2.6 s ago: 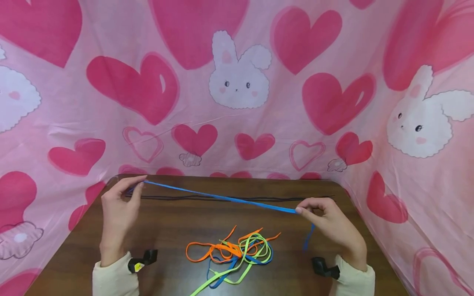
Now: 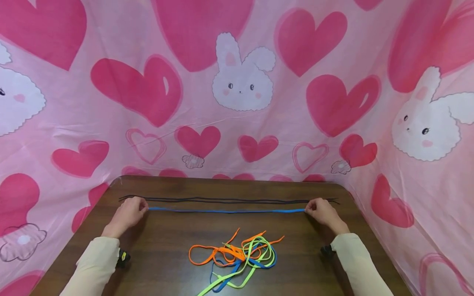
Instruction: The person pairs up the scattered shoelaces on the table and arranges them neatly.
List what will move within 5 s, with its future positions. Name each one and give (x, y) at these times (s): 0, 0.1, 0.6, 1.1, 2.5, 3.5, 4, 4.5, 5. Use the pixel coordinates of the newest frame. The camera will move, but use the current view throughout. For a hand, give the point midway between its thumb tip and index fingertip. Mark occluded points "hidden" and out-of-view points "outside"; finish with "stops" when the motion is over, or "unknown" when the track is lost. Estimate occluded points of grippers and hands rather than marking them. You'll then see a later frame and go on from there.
blue shoelace: (227, 212) (226, 212) (227, 210) (227, 209) (238, 214) stops
blue shoelace: (236, 266) (236, 266) (236, 266) (236, 266) (236, 266) (251, 256) (245, 261) (246, 259) (261, 239)
left hand: (144, 211) (145, 211) (148, 209) (149, 211) (230, 209) (237, 220) (253, 236) (241, 235) (225, 211)
right hand: (308, 214) (308, 213) (309, 213) (309, 213) (271, 263) (256, 238) (249, 239) (252, 242) (260, 241)

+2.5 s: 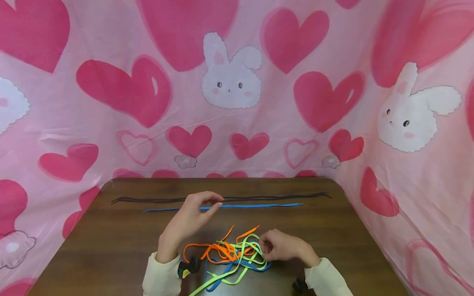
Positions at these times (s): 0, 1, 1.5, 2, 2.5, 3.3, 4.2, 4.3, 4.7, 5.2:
blue shoelace: (248, 265) (245, 249) (239, 255) (240, 254) (254, 233) (269, 213) (242, 204) (238, 203) (230, 200) (221, 201)
left hand: (222, 206) (230, 216) (245, 231) (233, 230) (216, 208) (177, 188) (140, 182) (136, 180) (128, 183) (112, 194)
right hand: (265, 258) (248, 233) (241, 234) (244, 237) (251, 235) (284, 223) (297, 220) (297, 218) (303, 214) (311, 208)

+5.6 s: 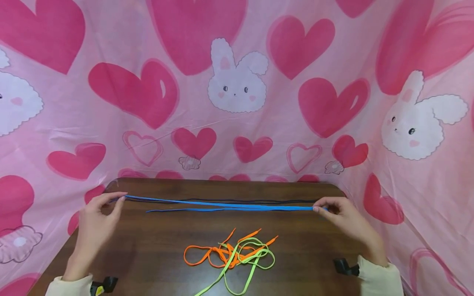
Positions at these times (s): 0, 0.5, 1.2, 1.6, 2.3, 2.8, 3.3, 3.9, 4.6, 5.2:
blue shoelace: (222, 205) (219, 214) (221, 215) (222, 209) (222, 206) (222, 203) (233, 208) stops
orange shoelace: (230, 258) (230, 258) (230, 258) (230, 258) (230, 258) (230, 258) (230, 258) (227, 253) (231, 239) (223, 228)
left hand: (121, 199) (132, 208) (137, 221) (140, 217) (142, 213) (170, 209) (209, 200) (226, 210) (244, 217) (238, 225)
right hand: (315, 213) (307, 221) (304, 221) (306, 217) (306, 215) (282, 212) (246, 237) (244, 247) (242, 228) (257, 218)

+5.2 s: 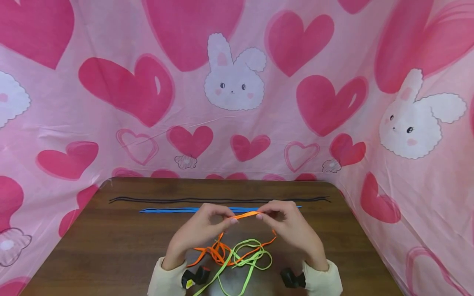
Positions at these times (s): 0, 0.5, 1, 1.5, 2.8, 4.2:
orange shoelace: (221, 233) (231, 219) (218, 212) (225, 213) (218, 213) (219, 217)
left hand: (236, 227) (230, 225) (208, 218) (174, 221) (124, 216) (129, 221)
right hand: (256, 219) (271, 217) (285, 213) (300, 211) (310, 218) (307, 220)

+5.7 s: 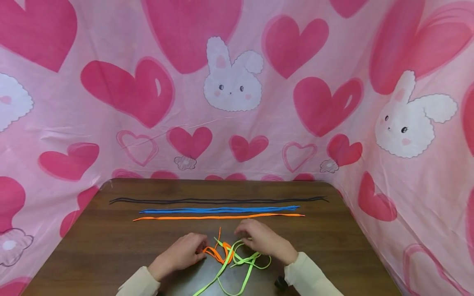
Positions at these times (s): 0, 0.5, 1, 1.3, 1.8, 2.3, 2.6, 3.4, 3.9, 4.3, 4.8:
orange shoelace: (208, 250) (214, 256) (221, 259) (221, 257) (224, 249) (222, 239) (222, 237) (218, 231) (216, 229) (215, 231) (216, 226)
left hand: (207, 257) (210, 258) (214, 255) (203, 255) (182, 256) (162, 247) (154, 243) (124, 234) (115, 231) (113, 232) (117, 230)
right hand: (238, 241) (222, 264) (225, 283) (240, 281) (261, 260) (282, 244) (290, 240) (310, 235) (314, 235) (315, 237) (313, 232)

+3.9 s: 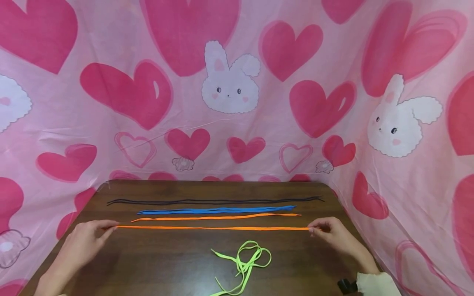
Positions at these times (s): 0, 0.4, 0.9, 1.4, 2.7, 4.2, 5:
orange shoelace: (214, 229) (213, 231) (215, 225) (215, 227) (217, 220) (224, 218) (224, 218)
neon green shoelace: (247, 263) (247, 263) (247, 263) (247, 263) (247, 263) (247, 258) (256, 245)
left hand: (114, 231) (111, 233) (116, 230) (121, 233) (129, 227) (212, 241) (236, 239)
right hand: (310, 233) (311, 236) (310, 230) (304, 230) (303, 221) (246, 250) (241, 257)

